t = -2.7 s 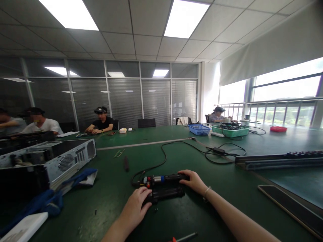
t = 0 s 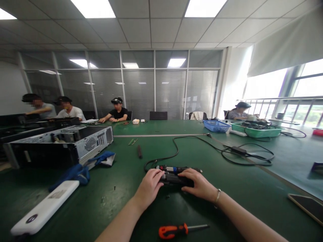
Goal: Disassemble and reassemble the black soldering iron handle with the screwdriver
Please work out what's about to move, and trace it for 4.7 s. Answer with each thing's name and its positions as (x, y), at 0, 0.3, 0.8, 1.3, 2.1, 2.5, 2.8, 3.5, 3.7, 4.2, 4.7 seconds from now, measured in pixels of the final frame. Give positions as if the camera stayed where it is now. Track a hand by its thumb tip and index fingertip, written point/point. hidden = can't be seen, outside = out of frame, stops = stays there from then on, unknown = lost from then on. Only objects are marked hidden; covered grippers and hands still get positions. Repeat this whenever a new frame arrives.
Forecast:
black corded soldering iron body: (177, 170) (177, 170) (173, 171) (173, 173) (173, 171) (171, 180) (171, 177) (171, 176) (171, 177) (176, 177) (173, 180)
black handle cover shell: (177, 179) (176, 178) (182, 163) (172, 169) (172, 168) (170, 177) (171, 174) (172, 173) (172, 174) (174, 174) (169, 176)
left hand: (161, 183)/(166, 173) (161, 182)/(165, 170) (153, 176)/(154, 166) (156, 182)/(155, 165) (161, 172)/(157, 163) (159, 183)/(155, 174) (159, 180)/(160, 169) (159, 180)/(162, 169) (159, 182)/(163, 170) (159, 183)/(160, 170) (158, 188)/(160, 174)
right hand: (184, 190)/(179, 177) (184, 185)/(178, 173) (192, 170)/(189, 161) (181, 175)/(177, 166) (179, 174)/(175, 164) (179, 182)/(173, 170) (178, 180)/(173, 169) (180, 179)/(173, 170) (180, 180)/(175, 171) (172, 195)/(167, 197) (173, 178)/(170, 180)

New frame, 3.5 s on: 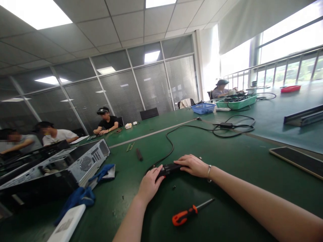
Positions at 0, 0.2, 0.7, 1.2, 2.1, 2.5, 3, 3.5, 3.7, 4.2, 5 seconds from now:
black handle cover shell: (173, 167) (173, 168) (175, 167) (171, 171) (171, 172) (174, 170) (170, 173) stops
orange and black screwdriver: (189, 214) (189, 214) (189, 214) (189, 214) (189, 214) (189, 214) (189, 214) (189, 214) (189, 214) (189, 214) (176, 158)
small dark screw: (174, 187) (174, 187) (173, 186) hidden hidden hidden (170, 171) (167, 171) (166, 172) (167, 171) hidden
left hand: (163, 177)/(163, 166) (163, 179)/(164, 167) (163, 180)/(161, 167) (164, 184)/(162, 171) (164, 185)/(162, 171) (156, 187)/(161, 170) (162, 188)/(162, 170) (165, 182)/(162, 169) (165, 182)/(162, 169) (165, 184)/(161, 170) (164, 187)/(162, 173)
right hand: (181, 169)/(173, 163) (181, 170)/(175, 164) (177, 186)/(174, 190) (174, 171)/(172, 173) (169, 171)/(163, 172) unknown

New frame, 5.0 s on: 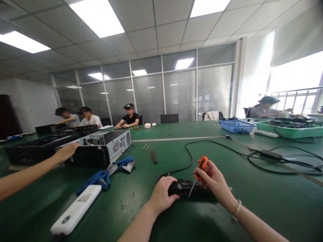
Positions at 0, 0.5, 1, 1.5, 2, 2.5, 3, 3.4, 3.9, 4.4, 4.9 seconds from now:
orange and black screwdriver: (199, 173) (198, 169) (192, 169) (184, 169) (184, 167) (183, 167) (182, 171) (181, 170) (185, 172) (200, 227) (200, 227)
right hand: (198, 168)/(197, 164) (195, 171)/(204, 153) (190, 172)/(192, 155) (186, 172)/(182, 154) (185, 169)/(178, 152) (186, 169)/(178, 153) (185, 174)/(175, 163) (184, 175)/(175, 160) (185, 175)/(180, 154) (197, 218)/(192, 206) (208, 191)/(204, 184)

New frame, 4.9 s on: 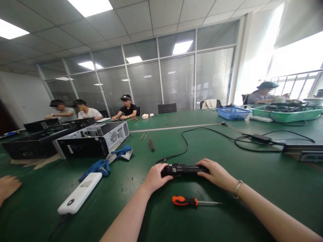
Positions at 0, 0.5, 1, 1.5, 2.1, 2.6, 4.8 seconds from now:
left hand: (172, 178)/(170, 165) (170, 178)/(171, 165) (172, 178)/(171, 162) (172, 176)/(170, 162) (168, 175)/(169, 162) (163, 170)/(166, 160) (161, 173)/(160, 168)
right hand: (199, 171)/(196, 167) (197, 179)/(193, 167) (196, 173)/(193, 167) (200, 174)/(195, 162) (203, 175)/(200, 164) (201, 170)/(199, 163) unknown

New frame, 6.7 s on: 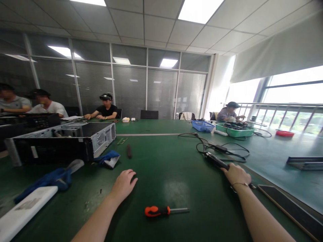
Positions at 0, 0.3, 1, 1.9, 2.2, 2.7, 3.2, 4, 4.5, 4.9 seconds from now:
black corded soldering iron body: (222, 164) (221, 164) (222, 164) (223, 166) (223, 165) (228, 172) (227, 171) (229, 171) (225, 168) (225, 171)
black handle cover shell: (221, 161) (219, 162) (220, 162) (221, 163) (221, 162) (217, 162) (213, 160) (217, 160) (214, 159) (213, 160)
right hand: (223, 167)/(228, 169) (221, 165)/(226, 164) (224, 166)/(229, 166) (228, 165)/(231, 169) (221, 165)/(225, 163) (211, 161)/(215, 161) (212, 162)/(218, 166) (211, 159)/(216, 160) (211, 160)/(213, 159) (211, 160)/(217, 161)

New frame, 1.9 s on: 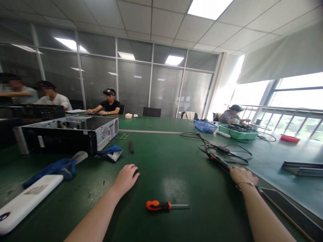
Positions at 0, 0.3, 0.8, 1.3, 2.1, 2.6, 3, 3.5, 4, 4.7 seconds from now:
black corded soldering iron body: (226, 167) (226, 166) (231, 173) (229, 172) (231, 172) (227, 169) (227, 172) (233, 176) (233, 176) (229, 171)
black handle cover shell: (224, 163) (224, 163) (220, 162) (217, 160) (220, 161) (217, 160) (216, 160) (221, 156) (206, 165) (212, 169)
right hand: (230, 166)/(233, 171) (223, 165)/(227, 164) (214, 161)/(217, 161) (214, 162)/(220, 167) (213, 159)/(218, 161) (212, 161)/(215, 160) (212, 160)/(219, 162) (215, 155)/(220, 152) (198, 166)/(201, 159) (225, 160)/(225, 162)

